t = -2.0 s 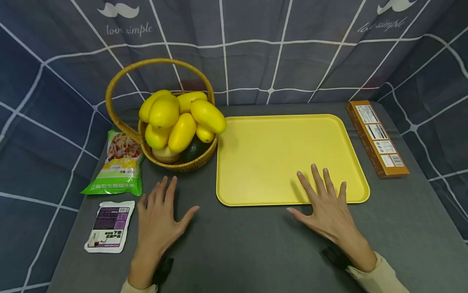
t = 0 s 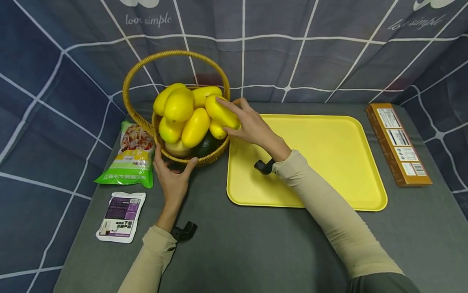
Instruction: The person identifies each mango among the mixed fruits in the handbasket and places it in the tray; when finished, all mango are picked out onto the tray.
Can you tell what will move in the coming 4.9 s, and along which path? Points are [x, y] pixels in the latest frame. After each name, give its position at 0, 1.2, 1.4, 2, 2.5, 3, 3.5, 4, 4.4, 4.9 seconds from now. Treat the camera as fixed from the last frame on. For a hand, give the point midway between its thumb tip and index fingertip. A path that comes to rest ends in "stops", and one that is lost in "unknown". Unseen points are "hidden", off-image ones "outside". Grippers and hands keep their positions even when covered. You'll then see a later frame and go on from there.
yellow mango: [222, 112] [246, 116] [256, 117] [255, 127] [249, 130] [249, 131] [249, 131] [250, 131] [247, 132] [247, 128]
right hand: [217, 114] [243, 118] [252, 118] [251, 126] [245, 128] [245, 131] [243, 132] [243, 132] [242, 130] [205, 116]

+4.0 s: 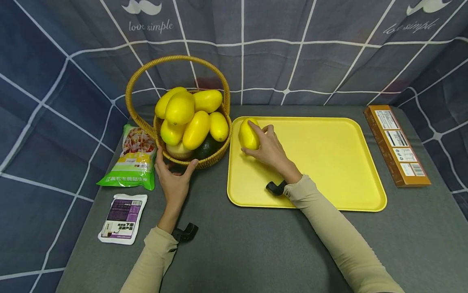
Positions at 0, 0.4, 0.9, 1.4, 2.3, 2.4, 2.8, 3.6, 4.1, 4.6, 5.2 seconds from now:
yellow mango: [180, 108] [180, 108] [180, 108] [180, 108] [179, 111] [179, 111] [183, 110] [203, 118] [224, 135] [237, 148] [243, 160]
right hand: [243, 135] [242, 132] [206, 118] [173, 107] [168, 108] [168, 107] [172, 107] [195, 120] [217, 141] [229, 154] [235, 168]

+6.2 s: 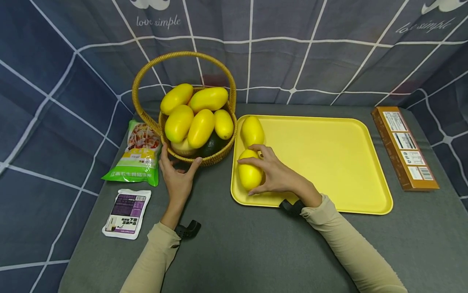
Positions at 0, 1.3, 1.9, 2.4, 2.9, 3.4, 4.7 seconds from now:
yellow mango: [201, 129] [201, 129] [201, 129] [198, 131] [198, 129] [199, 129] [211, 125]
right hand: [243, 182] [237, 176] [214, 143] [196, 130] [191, 129] [190, 128] [204, 125]

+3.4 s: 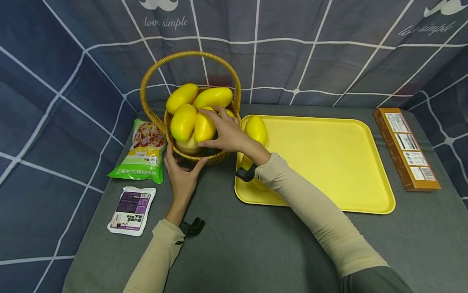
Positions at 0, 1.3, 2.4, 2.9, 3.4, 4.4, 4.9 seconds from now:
yellow mango: [205, 126] [217, 123] [250, 122] [266, 123] [280, 125] [281, 131] [278, 131]
right hand: [196, 127] [209, 124] [245, 126] [261, 127] [277, 128] [277, 133] [274, 132]

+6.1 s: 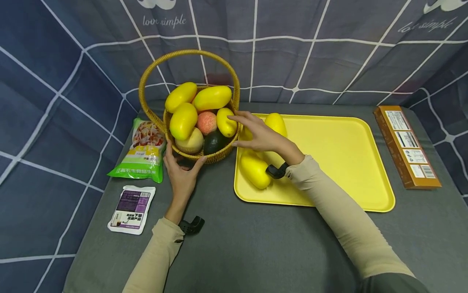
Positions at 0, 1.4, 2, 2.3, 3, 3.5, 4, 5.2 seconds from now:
yellow mango: [227, 122] [227, 123] [224, 127] [223, 127] [228, 124] [247, 125] [264, 137] [285, 165]
right hand: [228, 130] [219, 125] [216, 130] [215, 131] [222, 130] [241, 134] [259, 146] [278, 175]

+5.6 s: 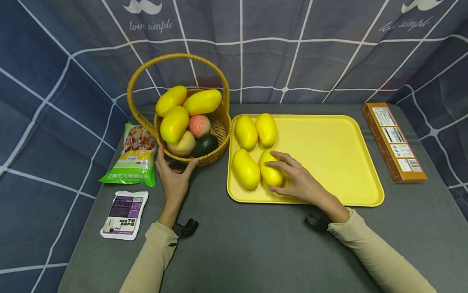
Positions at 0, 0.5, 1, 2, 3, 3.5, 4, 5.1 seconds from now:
yellow mango: [271, 168] [272, 167] [270, 168] [260, 160] stops
yellow mango: [174, 124] [174, 124] [174, 124] [174, 124] [173, 125] [173, 125] [177, 123] [213, 125]
right hand: [267, 179] [268, 176] [267, 176] [199, 135] [164, 122] [164, 125] [170, 121] [208, 127]

